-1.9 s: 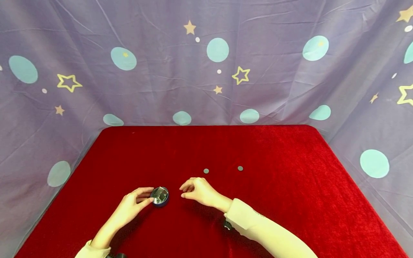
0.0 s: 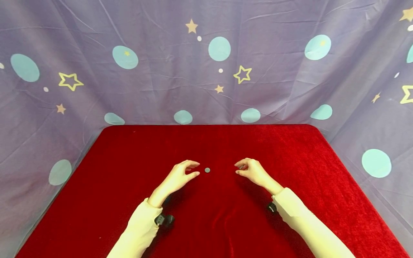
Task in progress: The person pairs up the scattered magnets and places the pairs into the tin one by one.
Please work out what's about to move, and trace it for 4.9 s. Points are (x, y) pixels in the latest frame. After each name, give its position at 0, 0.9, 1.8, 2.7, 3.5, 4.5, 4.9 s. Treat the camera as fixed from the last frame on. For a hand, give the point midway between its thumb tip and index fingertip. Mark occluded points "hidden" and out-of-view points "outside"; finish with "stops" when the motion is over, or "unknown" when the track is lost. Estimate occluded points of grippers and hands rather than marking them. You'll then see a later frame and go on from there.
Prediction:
small round gray magnet: (207, 170) (207, 170) (208, 170) (211, 171) (216, 173) (220, 174) (220, 174)
small round gray magnet: (241, 167) (241, 167) (241, 168) (238, 169) (232, 171) (225, 173) (225, 173)
left hand: (194, 169) (202, 167) (205, 171) (209, 173) (214, 174) (217, 175) (217, 173)
right hand: (232, 169) (236, 167) (236, 168) (232, 169) (226, 171) (221, 174) (221, 174)

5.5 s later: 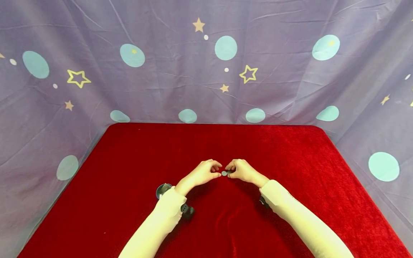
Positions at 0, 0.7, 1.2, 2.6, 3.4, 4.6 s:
small round gray magnet: (224, 173) (224, 173) (224, 173) (223, 174) (217, 174) (182, 185)
left hand: (216, 170) (200, 176) (182, 180) (157, 191) stops
right hand: (222, 173) (219, 174) (219, 174) (219, 176) (212, 174) (178, 186)

